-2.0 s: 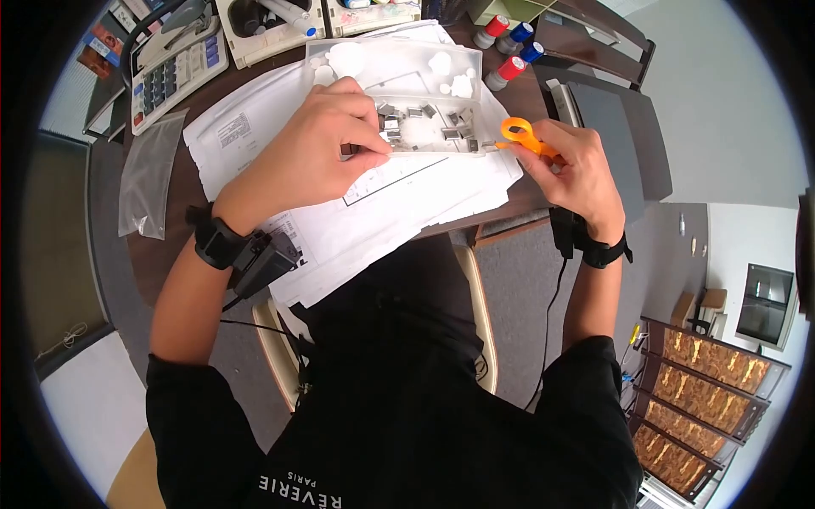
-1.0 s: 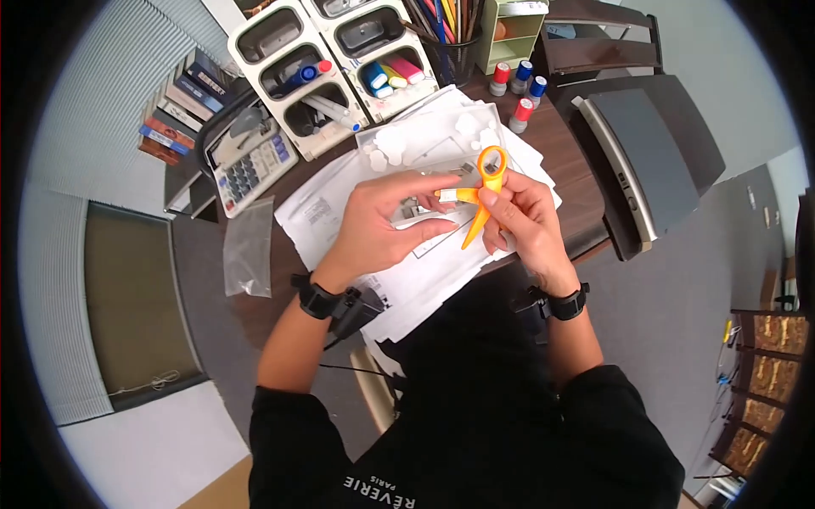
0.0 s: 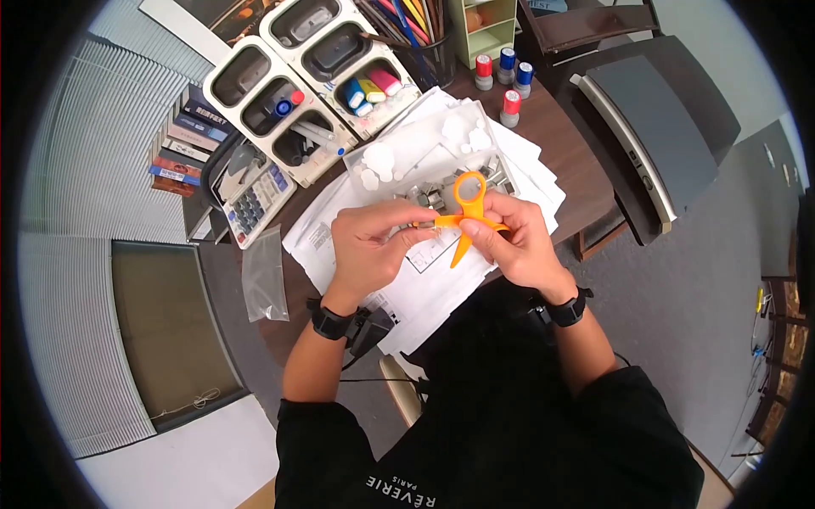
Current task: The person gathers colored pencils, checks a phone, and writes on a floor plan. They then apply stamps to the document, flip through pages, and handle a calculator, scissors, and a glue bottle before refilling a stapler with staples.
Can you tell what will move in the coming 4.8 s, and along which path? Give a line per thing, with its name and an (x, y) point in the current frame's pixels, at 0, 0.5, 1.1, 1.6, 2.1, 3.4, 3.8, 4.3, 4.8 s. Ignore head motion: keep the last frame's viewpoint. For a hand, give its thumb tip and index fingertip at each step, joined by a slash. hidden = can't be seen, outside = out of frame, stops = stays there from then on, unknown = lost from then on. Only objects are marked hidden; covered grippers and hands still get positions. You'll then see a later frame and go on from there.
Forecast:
orange scissors: (470, 219) (471, 215) (476, 212) (480, 210) (494, 201) (451, 213) (426, 212) (447, 242) (615, 199)
small strip of staples: (425, 224) (425, 219) (427, 215) (430, 213) (393, 184) hidden hidden hidden hidden
left hand: (426, 229)/(428, 215) (429, 227)/(429, 207) (424, 224)/(427, 208) (428, 224)/(428, 204) (384, 195)/(384, 179) (408, 210)/(414, 199) (396, 205)/(401, 185) (415, 233)/(420, 207) (343, 195)/(369, 179)
right hand: (464, 229)/(455, 220) (465, 224)/(457, 214) (468, 221)/(459, 213) (469, 218)/(461, 208) (485, 205)/(472, 198) (490, 224)/(452, 212) (451, 258)/(446, 214) (453, 266)/(444, 219) (655, 214)/(604, 201)

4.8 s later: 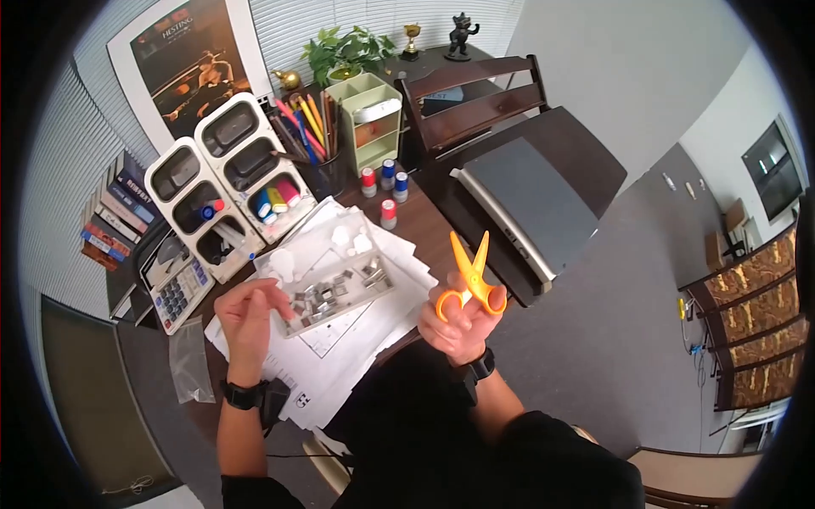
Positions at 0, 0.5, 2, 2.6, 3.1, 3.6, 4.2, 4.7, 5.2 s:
orange scissors: (472, 279) (439, 276) (426, 244) stops
clear plastic staple box: (326, 274) (326, 274) (318, 277) (326, 282) (324, 282) (312, 282) stops
red and grey stamp: (388, 213) (388, 213) (388, 213) (388, 213) (388, 213) (395, 209) (335, 295) (340, 294) (390, 278)
grey stamp cap: (388, 223) (388, 223) (388, 223) (388, 223) (388, 223) (388, 219) (319, 295) (323, 297) (306, 292)
left hand: (257, 294)/(275, 281) (255, 295)/(269, 283) (253, 271)/(252, 263) (268, 287)/(264, 276) (265, 280)/(259, 260) (243, 273)/(236, 255) (304, 325)/(296, 294) (306, 321)/(302, 297) (293, 316)/(286, 286)
right hand: (505, 284)/(454, 284) (436, 296)/(433, 266) (377, 302)/(371, 286) (381, 300)/(378, 284) (420, 233)/(418, 206) (394, 216)/(390, 199) (332, 307)/(330, 282) (339, 311)/(334, 286) (393, 287)/(369, 274)

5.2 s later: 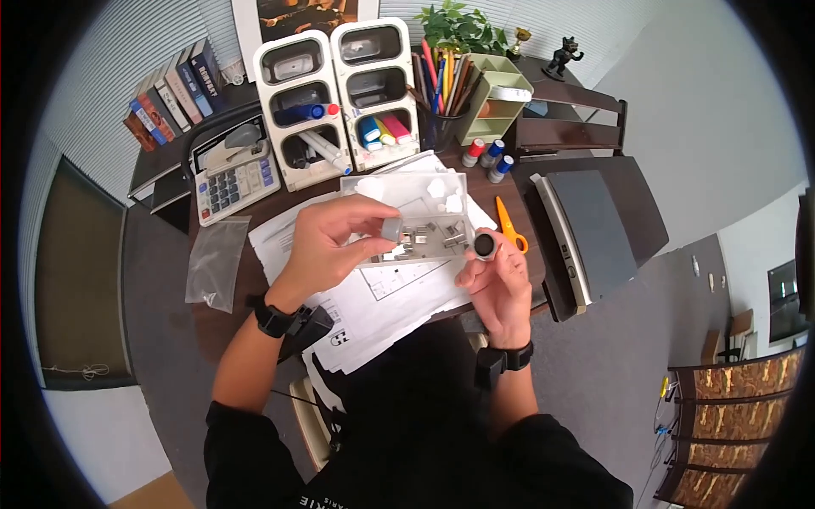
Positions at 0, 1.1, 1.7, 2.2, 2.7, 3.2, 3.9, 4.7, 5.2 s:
red and grey stamp: (485, 244) (521, 245) (472, 222) (440, 237) (436, 240) (499, 223) (514, 240) (492, 243) (491, 242)
grey stamp cap: (392, 229) (378, 211) (374, 201) (375, 201) (376, 204) (375, 202) (366, 205) (339, 191) (329, 175)
left hand: (384, 245)/(393, 212) (373, 228)/(380, 199) (371, 217)/(376, 188) (370, 214)/(376, 188) (368, 217)/(374, 188) (371, 217)/(376, 191) (368, 215)/(378, 187) (326, 189)/(351, 179) (324, 178)/(336, 162)
right hand: (499, 251)/(477, 232) (533, 248)/(510, 220) (482, 231)/(490, 204) (446, 247)/(439, 227) (444, 250)/(437, 233) (499, 231)/(507, 209) (529, 241)/(523, 220) (503, 245)/(506, 225) (500, 247)/(504, 226)

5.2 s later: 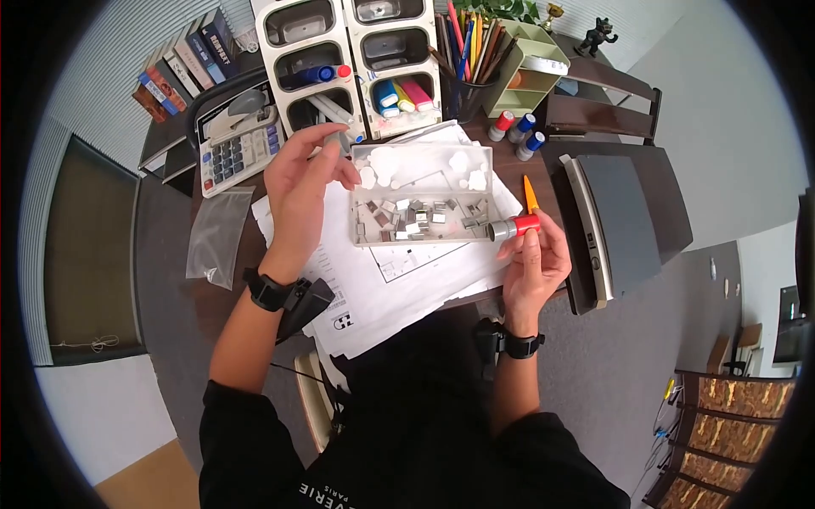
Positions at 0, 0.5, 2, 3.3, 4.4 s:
red and grey stamp: (516, 227) (513, 225) (381, 168) (457, 150) (430, 185)
grey stamp cap: (337, 143) (342, 144) hidden (358, 145) (396, 188)
left hand: (328, 146)/(344, 128) (343, 145)/(352, 143) (361, 155)/(360, 155) (356, 153)/(366, 140) (392, 200)/(398, 173)
right hand: (526, 233)/(532, 211) (526, 228)/(530, 208) (385, 174)/(384, 157) (463, 161)/(474, 130) (435, 200)/(447, 169)

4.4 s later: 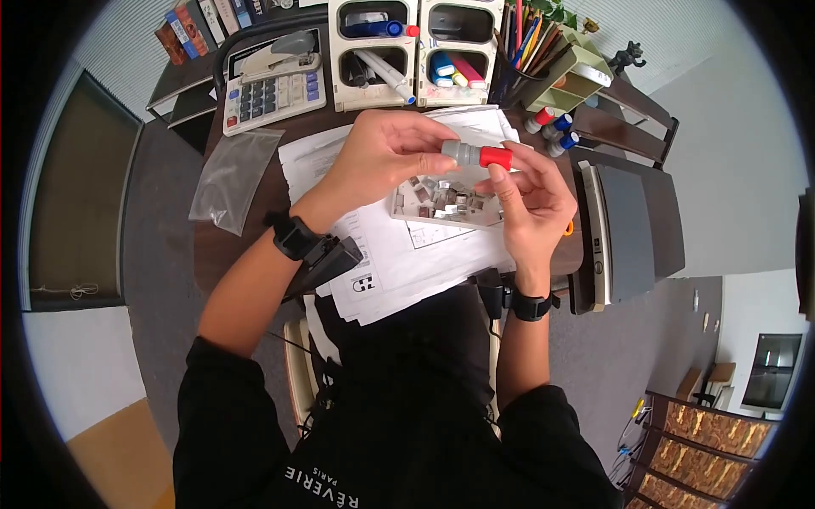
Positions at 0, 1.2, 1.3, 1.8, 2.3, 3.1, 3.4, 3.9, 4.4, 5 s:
red and grey stamp: (486, 157) (454, 133) (455, 133) (453, 134) (450, 135) (514, 135) (502, 146) (489, 154) (478, 155) (587, 165)
grey stamp cap: (452, 153) hidden hidden hidden hidden hidden (446, 142) (450, 149) (451, 153) (569, 170)
left hand: (447, 163)/(454, 139) (417, 117)/(417, 115) (417, 117)/(417, 115) (417, 119)/(417, 117) (417, 122)/(417, 119) (425, 122)/(426, 114) (439, 151)/(447, 126) (445, 162)/(454, 134) (444, 166)/(454, 140) (449, 144)/(459, 134)
right hand: (490, 171)/(505, 145) (461, 142)/(462, 120) (462, 142)/(462, 120) (461, 144)/(458, 121) (459, 144)/(454, 120) (523, 144)/(533, 123) (508, 161)/(522, 134) (495, 171)/(508, 145) (481, 173)/(493, 147) (587, 169)/(594, 155)

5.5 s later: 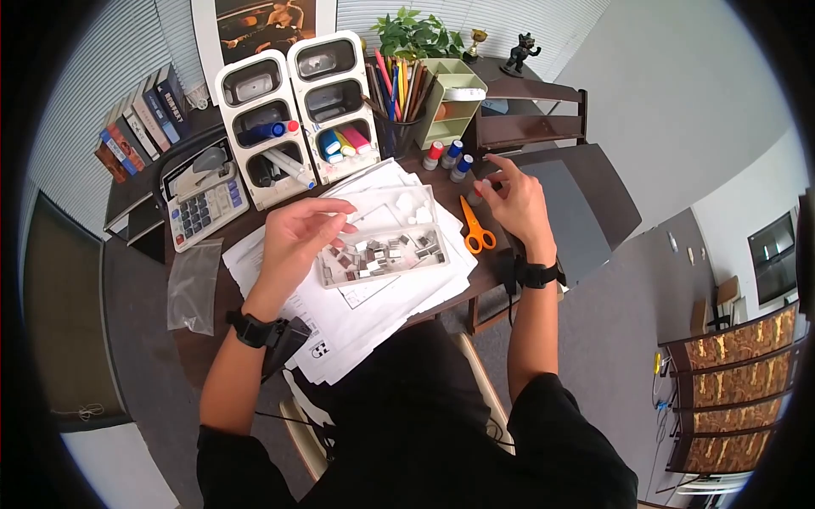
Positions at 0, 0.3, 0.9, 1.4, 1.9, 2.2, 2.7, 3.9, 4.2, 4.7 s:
blue and grey stamp: (462, 167) (464, 164) (387, 217) (385, 221) (385, 208) (383, 207) (386, 209) (412, 233) (483, 171) (388, 193)
grey stamp cap: (457, 176) (456, 176) (366, 223) (359, 225) (362, 218) (362, 218) (365, 219) (369, 254) (331, 203) (306, 190)
left hand: (341, 218)/(350, 209) (339, 218)/(348, 209) (350, 230)/(355, 204) (353, 241)/(356, 214) (348, 236)/(351, 211) (345, 235)/(351, 214) (348, 237)/(354, 215) (359, 268)/(357, 280) (331, 216)/(345, 213) (301, 201)/(314, 179)
right hand: (480, 188)/(489, 162) (467, 169)/(474, 151) (395, 227)/(401, 202) (375, 235)/(387, 202) (381, 213)/(389, 183) (382, 209)/(384, 184) (385, 212)/(389, 187) (409, 224)/(406, 217) (471, 170)/(471, 161) (386, 204)/(387, 184)

